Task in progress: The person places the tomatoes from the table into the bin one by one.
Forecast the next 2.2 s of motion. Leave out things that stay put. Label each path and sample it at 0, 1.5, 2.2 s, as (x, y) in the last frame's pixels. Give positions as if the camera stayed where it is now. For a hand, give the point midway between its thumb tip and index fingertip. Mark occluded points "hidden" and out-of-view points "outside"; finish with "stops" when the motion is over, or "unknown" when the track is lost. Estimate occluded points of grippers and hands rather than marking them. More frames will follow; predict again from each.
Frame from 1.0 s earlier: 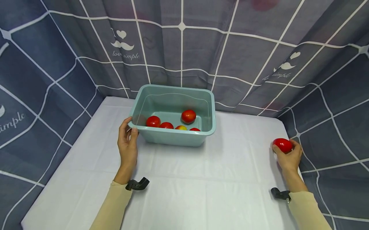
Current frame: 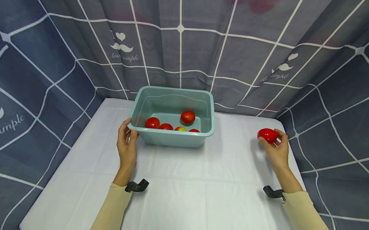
red tomato: (267, 135) (236, 113) (212, 105)
right hand: (270, 133) (236, 111) (212, 103)

